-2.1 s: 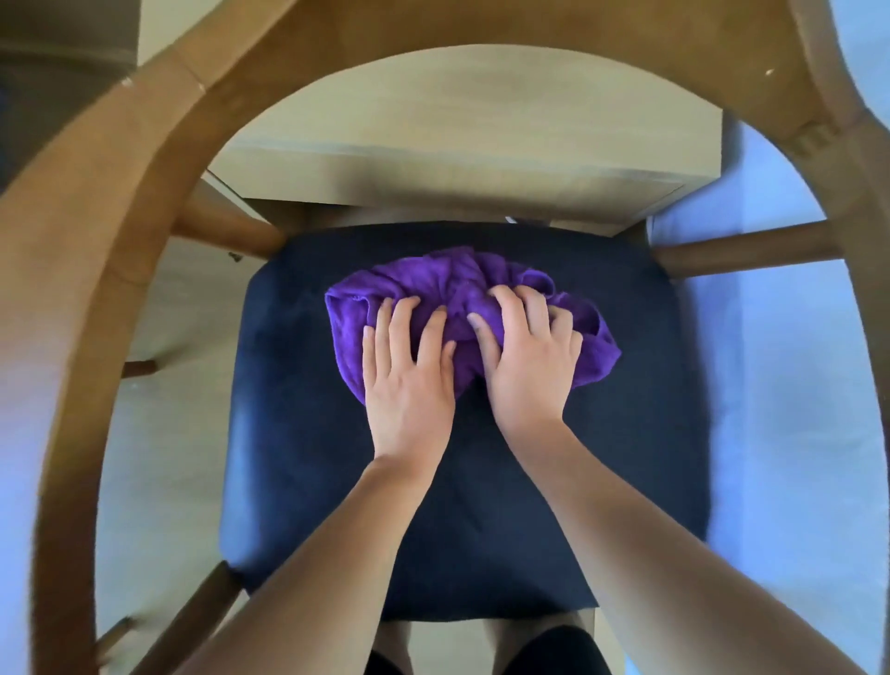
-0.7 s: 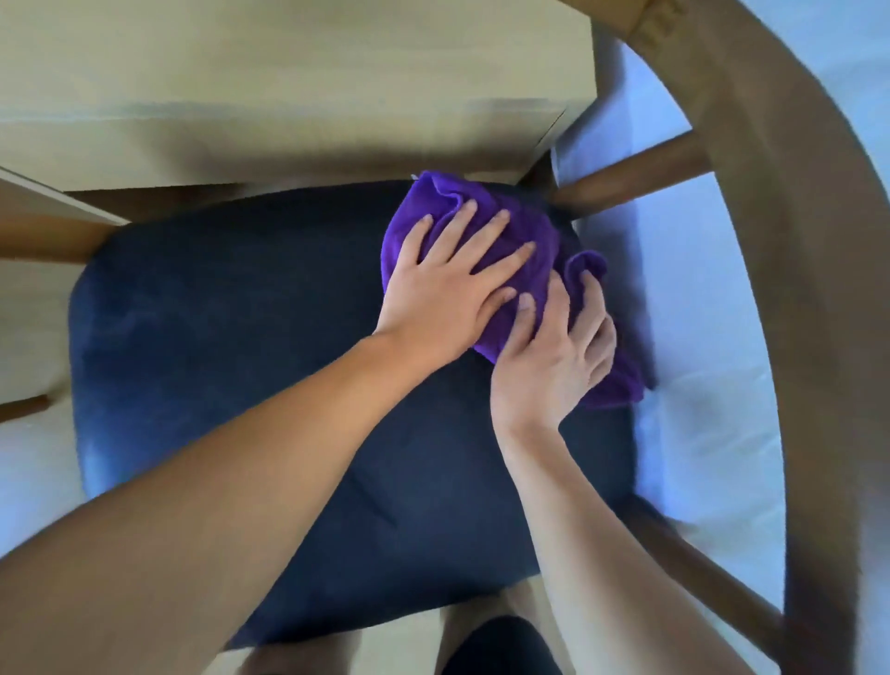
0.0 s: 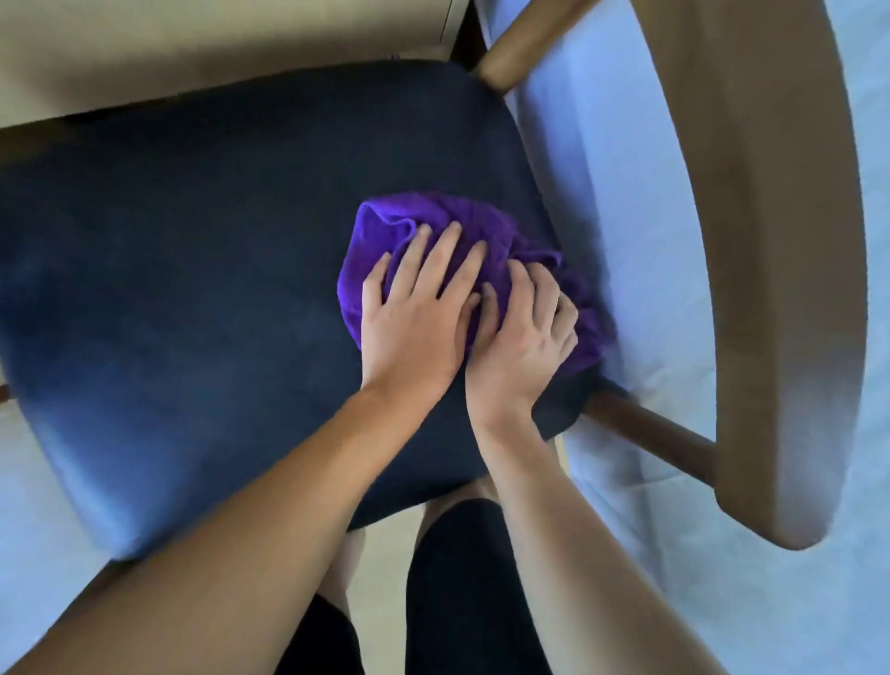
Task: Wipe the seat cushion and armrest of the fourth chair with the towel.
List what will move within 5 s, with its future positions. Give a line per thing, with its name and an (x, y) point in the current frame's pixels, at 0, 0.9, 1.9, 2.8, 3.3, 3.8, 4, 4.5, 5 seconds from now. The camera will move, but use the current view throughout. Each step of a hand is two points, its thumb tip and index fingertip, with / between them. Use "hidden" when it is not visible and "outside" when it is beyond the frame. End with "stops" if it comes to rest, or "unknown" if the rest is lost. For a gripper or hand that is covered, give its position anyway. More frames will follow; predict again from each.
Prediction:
purple towel: (470, 276) (498, 381) (383, 377) (354, 397) (122, 278) (197, 393) (90, 405) (126, 463) (189, 519)
left hand: (461, 292)/(463, 251) (492, 409)/(501, 368) (353, 408)/(338, 380) (330, 424)/(307, 404) (76, 308)/(34, 268) (195, 440)/(155, 428) (75, 455)/(34, 447) (145, 509)/(129, 506) (217, 569)/(190, 568)
right hand: (496, 289)/(515, 270) (524, 404)/(541, 384) (394, 379)/(399, 348) (363, 397)/(369, 365) (103, 255)/(91, 212) (193, 386)/(180, 356) (63, 394)/(46, 366) (133, 462)/(102, 437) (182, 548)/(151, 538)

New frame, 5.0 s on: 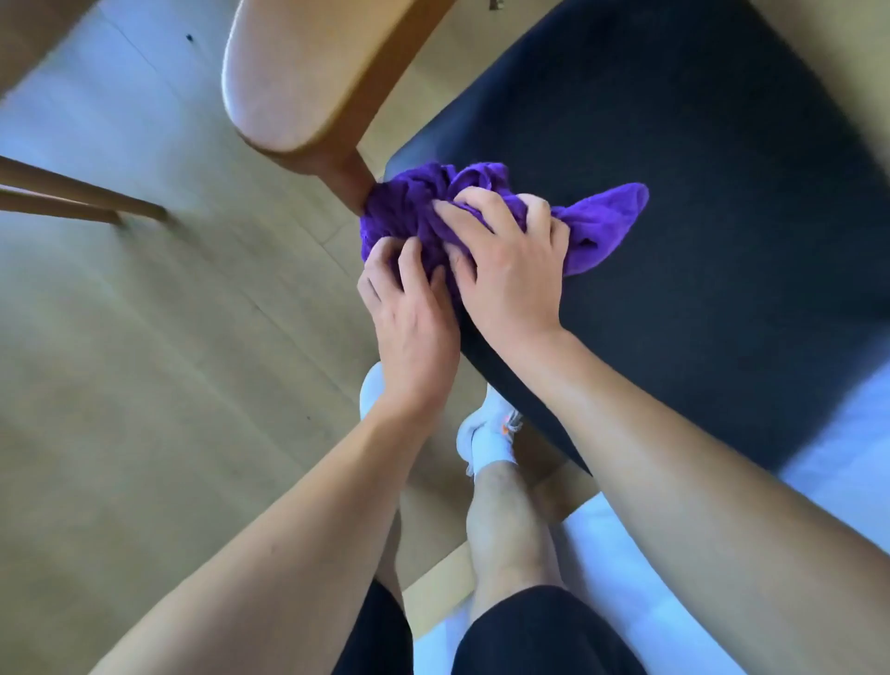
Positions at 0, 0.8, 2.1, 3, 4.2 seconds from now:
purple towel: (476, 227) (535, 328) (631, 341) (620, 414) (677, 456)
left hand: (428, 270)/(411, 247) (506, 381)/(487, 355) (595, 213)/(608, 208) (658, 375)/(665, 387) (630, 348)/(673, 333)
right hand: (458, 232)/(448, 202) (530, 358)/(505, 324) (570, 276)/(618, 280) (613, 411)/(629, 423) (688, 451)/(701, 481)

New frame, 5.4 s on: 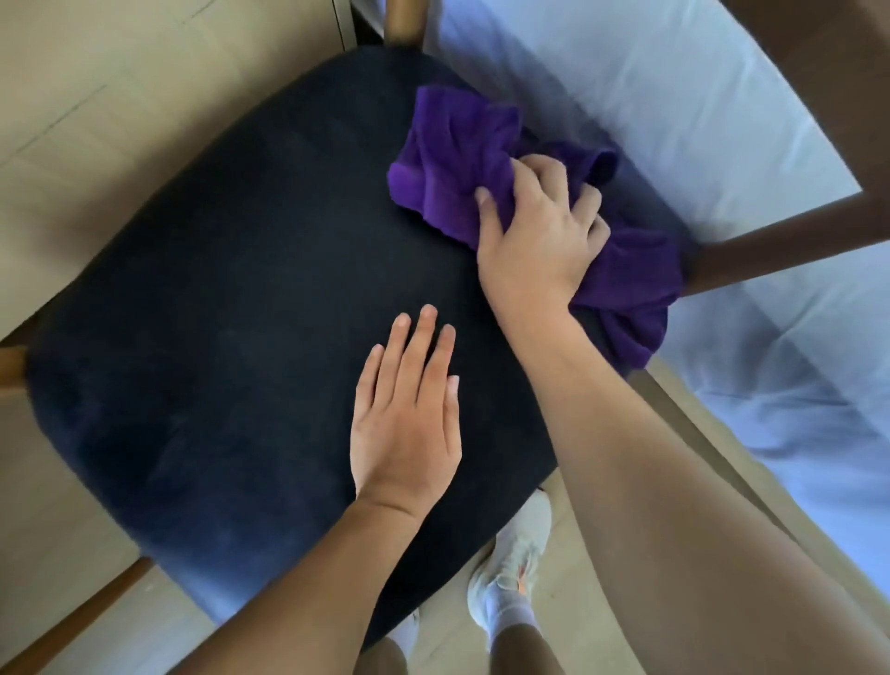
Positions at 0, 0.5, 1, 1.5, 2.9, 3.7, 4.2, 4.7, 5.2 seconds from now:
purple towel: (542, 216) (472, 291) (561, 414) (803, 559) (828, 18) outside outside outside outside
left hand: (444, 372)/(436, 326) (416, 328)/(420, 310) (521, 415)/(448, 341) (677, 524)/(660, 421) outside outside/(754, 119) outside outside outside
right hand: (483, 191)/(504, 166) (453, 296)/(446, 271) (622, 404)/(624, 355) outside (738, 16)/outside (870, 141)/outside outside outside outside

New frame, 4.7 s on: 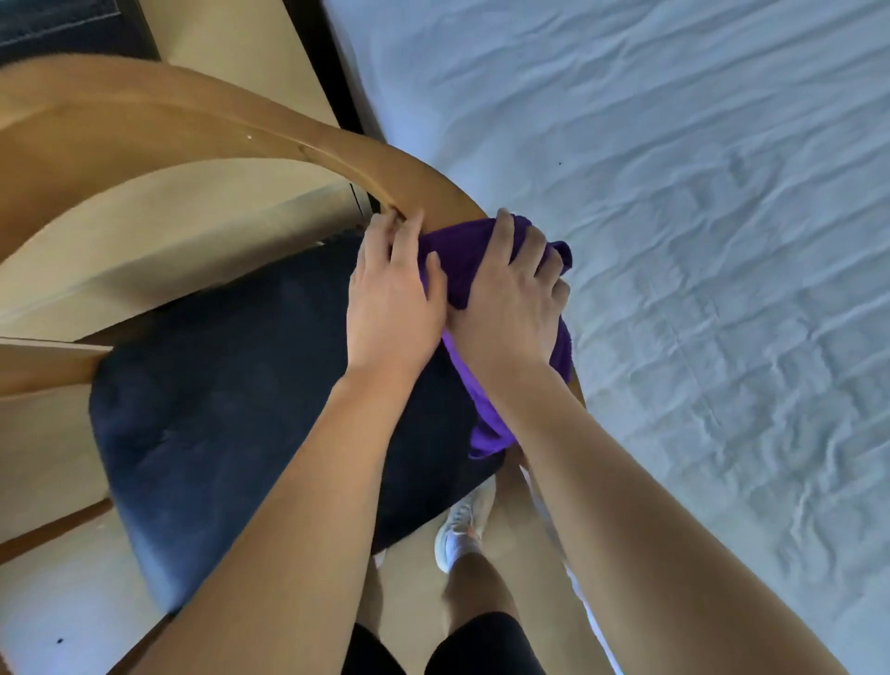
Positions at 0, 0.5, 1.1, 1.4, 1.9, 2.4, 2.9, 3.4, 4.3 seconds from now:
purple towel: (494, 313) (456, 277) (339, 192) (316, 181) (330, 193) (371, 217) (113, 166) (12, 201) (223, 168)
left hand: (428, 257)/(412, 217) (299, 203)/(281, 156) (179, 176)/(141, 70) (152, 142)/(131, 65) (162, 173)/(138, 70) (161, 172)/(134, 66) outside outside (35, 247)/outside
right hand: (437, 260)/(512, 210) (414, 258)/(467, 169) (336, 203)/(345, 99) (271, 173)/(292, 103) (342, 190)/(345, 108) (341, 198)/(368, 127) (65, 174)/(17, 59) (6, 245)/outside (190, 161)/(182, 65)

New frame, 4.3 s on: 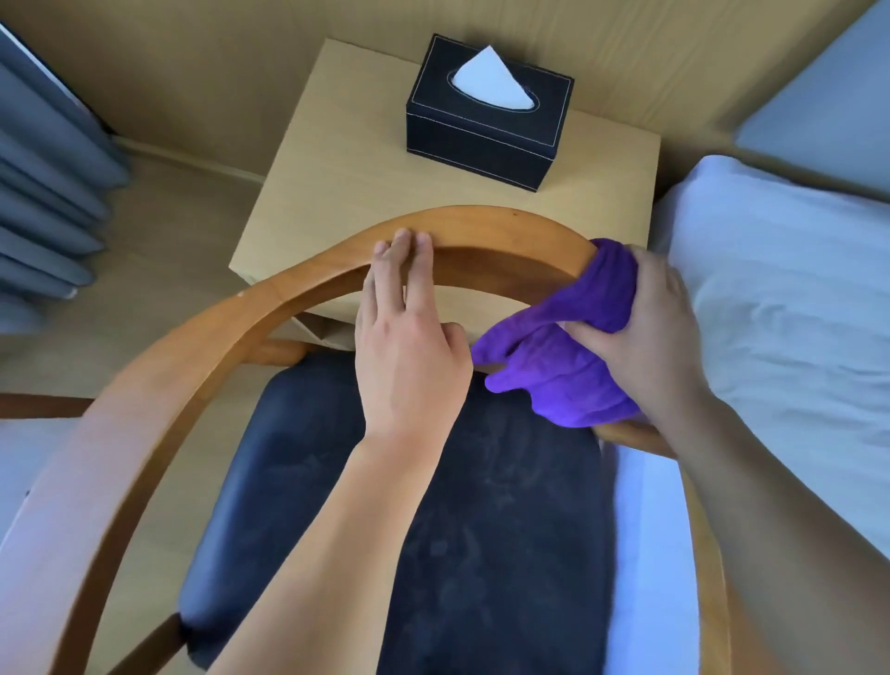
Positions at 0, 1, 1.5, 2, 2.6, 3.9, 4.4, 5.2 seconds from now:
purple towel: (577, 341) (517, 286) (581, 349) (382, 271) (287, 322) (293, 318) (203, 360) (92, 506)
left hand: (423, 325)/(413, 239) (447, 306)/(452, 235) (438, 316)/(445, 235) (245, 354)/(242, 303) (198, 406)/(129, 354) (182, 442)/(104, 403) (197, 427)/(111, 390) outside/(6, 594)
right hand: (560, 321)/(614, 257) (500, 288)/(534, 198) (553, 318)/(616, 256) (338, 308)/(331, 238) (288, 345)/(233, 281) (265, 362)/(230, 298) (183, 359)/(136, 305) (20, 467)/(6, 453)

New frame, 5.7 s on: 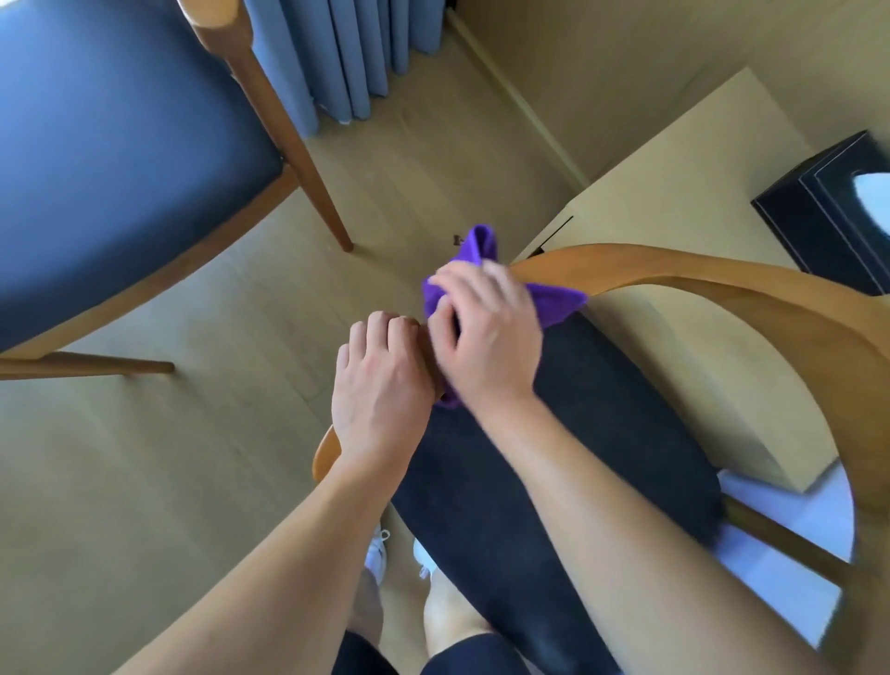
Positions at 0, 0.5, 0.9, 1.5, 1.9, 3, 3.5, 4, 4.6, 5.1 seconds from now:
purple towel: (480, 309) (558, 295) (450, 363) (377, 415) (386, 390) (392, 436) (375, 420) (365, 399) (363, 413) (477, 485)
left hand: (405, 345)/(400, 343) (395, 333)/(400, 342) (375, 361)/(380, 370) (297, 429)/(311, 421) (358, 440)/(352, 395) (335, 369)/(346, 409) (354, 392)/(350, 405) (362, 423)/(333, 400) (344, 461)/(332, 453) (475, 524)/(455, 522)
right hand: (455, 296)/(441, 283) (549, 241)/(536, 235) (428, 322)/(414, 304) (345, 369)/(336, 356) (391, 362)/(375, 322) (390, 355)/(367, 330) (386, 355)/(394, 343) (388, 371)/(381, 331) (382, 465)/(420, 432) (515, 521)/(527, 498)

